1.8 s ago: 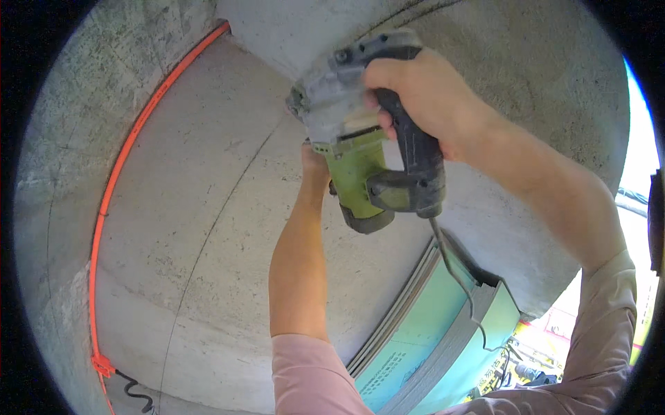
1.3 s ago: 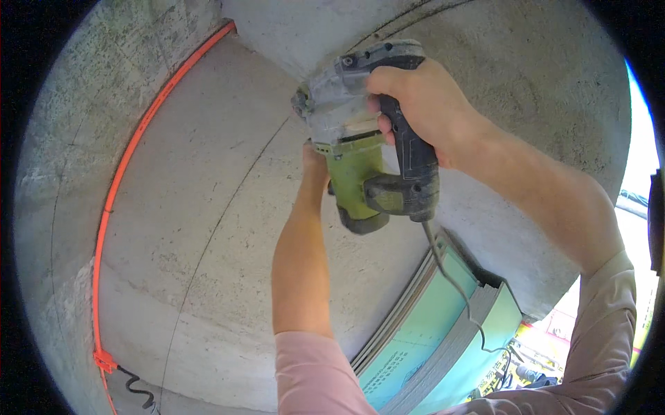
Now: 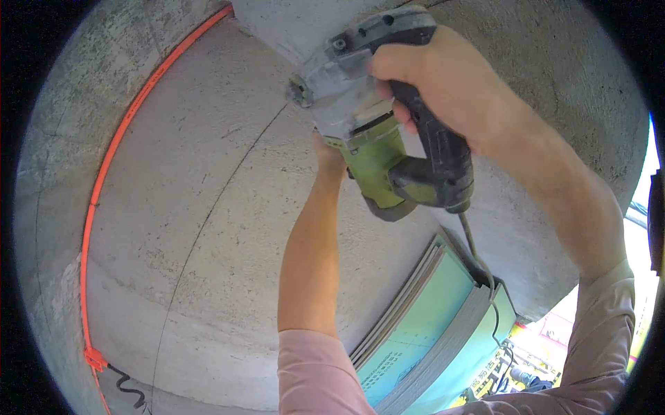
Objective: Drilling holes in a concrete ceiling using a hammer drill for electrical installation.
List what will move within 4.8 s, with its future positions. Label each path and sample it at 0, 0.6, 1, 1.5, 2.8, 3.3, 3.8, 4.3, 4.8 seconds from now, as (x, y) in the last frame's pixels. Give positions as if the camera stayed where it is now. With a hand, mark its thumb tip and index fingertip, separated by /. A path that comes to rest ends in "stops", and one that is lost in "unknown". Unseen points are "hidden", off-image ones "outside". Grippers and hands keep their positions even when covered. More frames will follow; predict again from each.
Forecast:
green and grey corded hammer drill: (362, 114) (379, 118) (388, 114) (375, 117) (385, 113) (388, 120) (362, 221) (315, 253) (308, 249)
left hand: (335, 121)/(341, 111) (328, 120)/(340, 112) (363, 119)/(363, 109) (333, 121)/(350, 113) (357, 122)/(358, 119) (359, 134)/(352, 139) (318, 195)/(328, 192) (288, 230)/(297, 227) (290, 228)/(295, 226)
right hand: (378, 67)/(391, 91) (375, 61)/(389, 87) (397, 72)/(408, 97) (386, 74)/(402, 103) (394, 65)/(402, 84) (419, 61)/(419, 80) (397, 295)/(393, 295) (307, 344)/(310, 335) (297, 339)/(303, 333)

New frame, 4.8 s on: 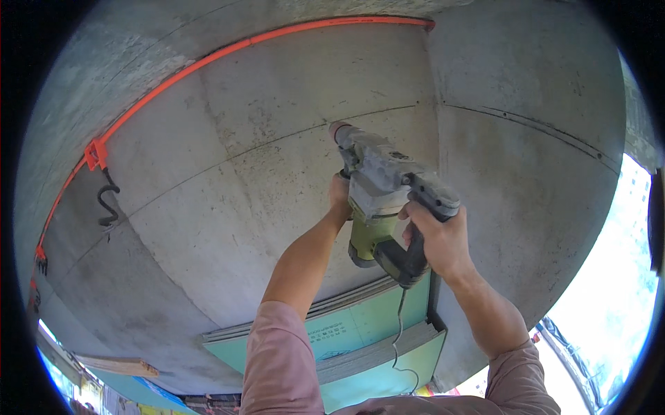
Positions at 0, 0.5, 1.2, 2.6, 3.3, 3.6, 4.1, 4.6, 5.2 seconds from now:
green and grey corded hammer drill: (382, 189) (397, 188) (399, 191) (402, 176) (408, 168) (418, 158) (411, 176) (390, 175) (399, 176)
left hand: (354, 175)/(354, 177) (377, 173)/(367, 176) (382, 173)/(375, 176) (382, 165)/(375, 168) (392, 159)/(390, 161) (398, 161)/(396, 161) (402, 166)/(400, 156) (397, 171)/(391, 152) (399, 172)/(392, 152)
right hand: (411, 205)/(409, 207) (421, 196)/(418, 193) (417, 197)/(414, 192) (411, 176)/(409, 173) (419, 178)/(421, 170) (445, 164)/(448, 156) (415, 187)/(417, 184) (384, 188)/(395, 190) (401, 190)/(412, 185)

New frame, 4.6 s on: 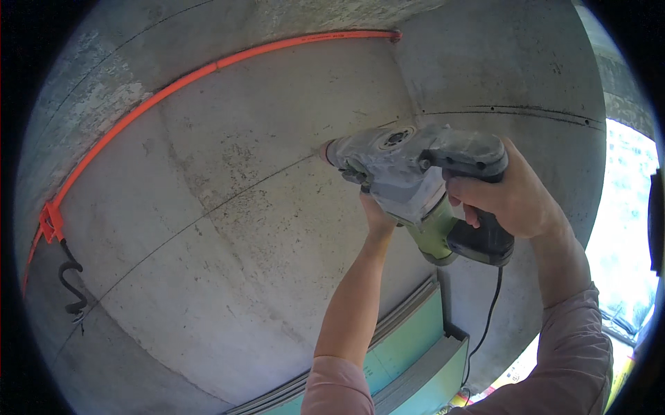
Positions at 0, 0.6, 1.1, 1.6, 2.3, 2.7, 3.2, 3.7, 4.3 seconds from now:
left hand: (406, 184)/(392, 166) (407, 186)/(392, 167) (391, 187)/(385, 172) (398, 189)/(388, 170) (385, 183)/(384, 168) (390, 181)/(382, 163) (394, 183)/(379, 160) (382, 179)/(374, 160) (381, 182)/(374, 162)
right hand: (451, 188)/(456, 190) (458, 190)/(461, 183) (453, 203)/(451, 200) (457, 188)/(453, 186) (456, 189)/(453, 188) (450, 182)/(453, 184) (444, 191)/(446, 180) (442, 201)/(442, 187) (441, 200)/(442, 192)

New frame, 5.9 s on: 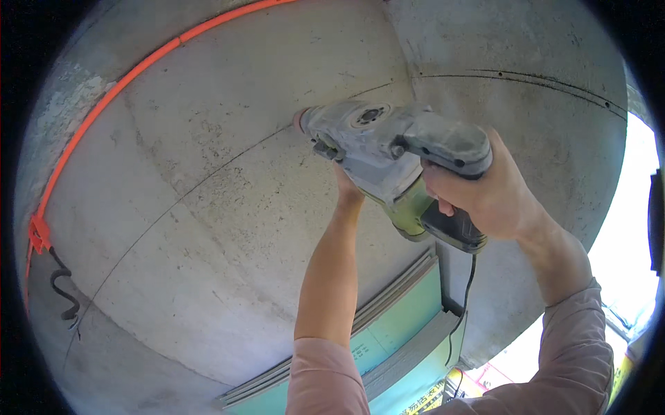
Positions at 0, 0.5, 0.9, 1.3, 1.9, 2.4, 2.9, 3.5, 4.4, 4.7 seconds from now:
green and grey corded hammer drill: (393, 166) (389, 164) (409, 179) (358, 237) (302, 259) (286, 269) (300, 268) (299, 253) (281, 244) (280, 253)
left hand: (363, 147)/(365, 130) (355, 148)/(358, 142) (361, 156)/(368, 148) (321, 213)/(344, 193) (251, 233)/(278, 211) (246, 240)/(261, 223) (250, 235)/(264, 223) (263, 221)/(272, 214) (267, 204)/(267, 202) (265, 207)/(267, 204)
right hand: (428, 176)/(432, 177) (430, 150)/(437, 166) (474, 184)/(477, 200) (438, 305)/(430, 268) (329, 352)/(324, 320) (314, 359)/(311, 335) (325, 356)/(328, 342) (296, 354)/(297, 341) (223, 362)/(224, 343) (221, 367)/(220, 350)

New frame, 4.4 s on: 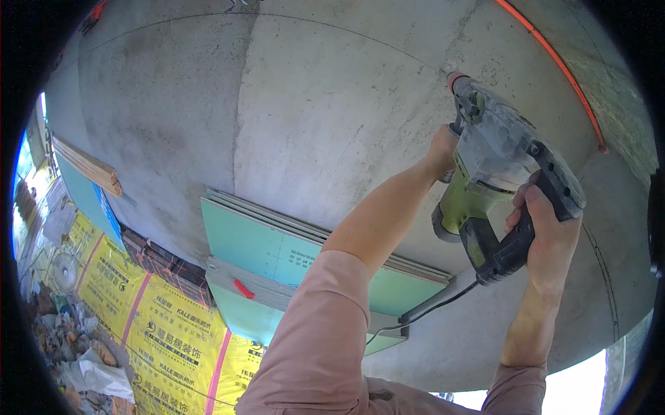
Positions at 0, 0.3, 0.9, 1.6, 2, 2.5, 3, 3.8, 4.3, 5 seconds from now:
green and grey corded hammer drill: (497, 171) (484, 172) (497, 170) (480, 136) (472, 146) (463, 130) (499, 137) (472, 135) (469, 133) (476, 133)
left hand: (472, 140)/(462, 137) (462, 138)/(456, 137) (434, 244)/(433, 212) (438, 215)/(430, 175) (434, 233)/(430, 196) (417, 223)/(414, 176) (464, 223)/(472, 196) (419, 225)/(412, 181) (423, 210)/(411, 172) (440, 214)/(437, 188)
right hand: (530, 185)/(527, 180) (518, 183)/(519, 178) (487, 194)/(489, 188) (459, 167)/(462, 153) (456, 191)/(461, 159) (445, 169)/(444, 146) (487, 169)/(476, 146) (478, 177)/(468, 156) (477, 159)/(464, 143) (458, 168)/(453, 150)

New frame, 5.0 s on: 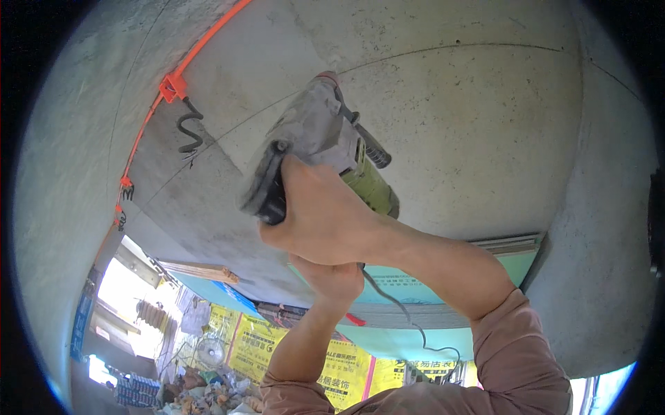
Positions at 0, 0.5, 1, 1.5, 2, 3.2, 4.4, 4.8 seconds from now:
green and grey corded hammer drill: (322, 147) (317, 156) (310, 149) (306, 148) (320, 138) (302, 155) (290, 158) (381, 249)
left hand: (349, 240)/(319, 225) (341, 240)/(321, 230) (347, 233)/(335, 222) (345, 230)/(331, 220) (354, 217)/(343, 205) (330, 228)/(317, 218) (340, 242)/(334, 226) (453, 342)/(420, 301)
right hand: (269, 227)/(292, 197) (272, 241)/(292, 213) (272, 226)/(295, 201) (268, 223)/(288, 193) (277, 217)/(301, 193) (258, 224)/(283, 202) (269, 233)/(286, 204) (373, 323)/(376, 302)

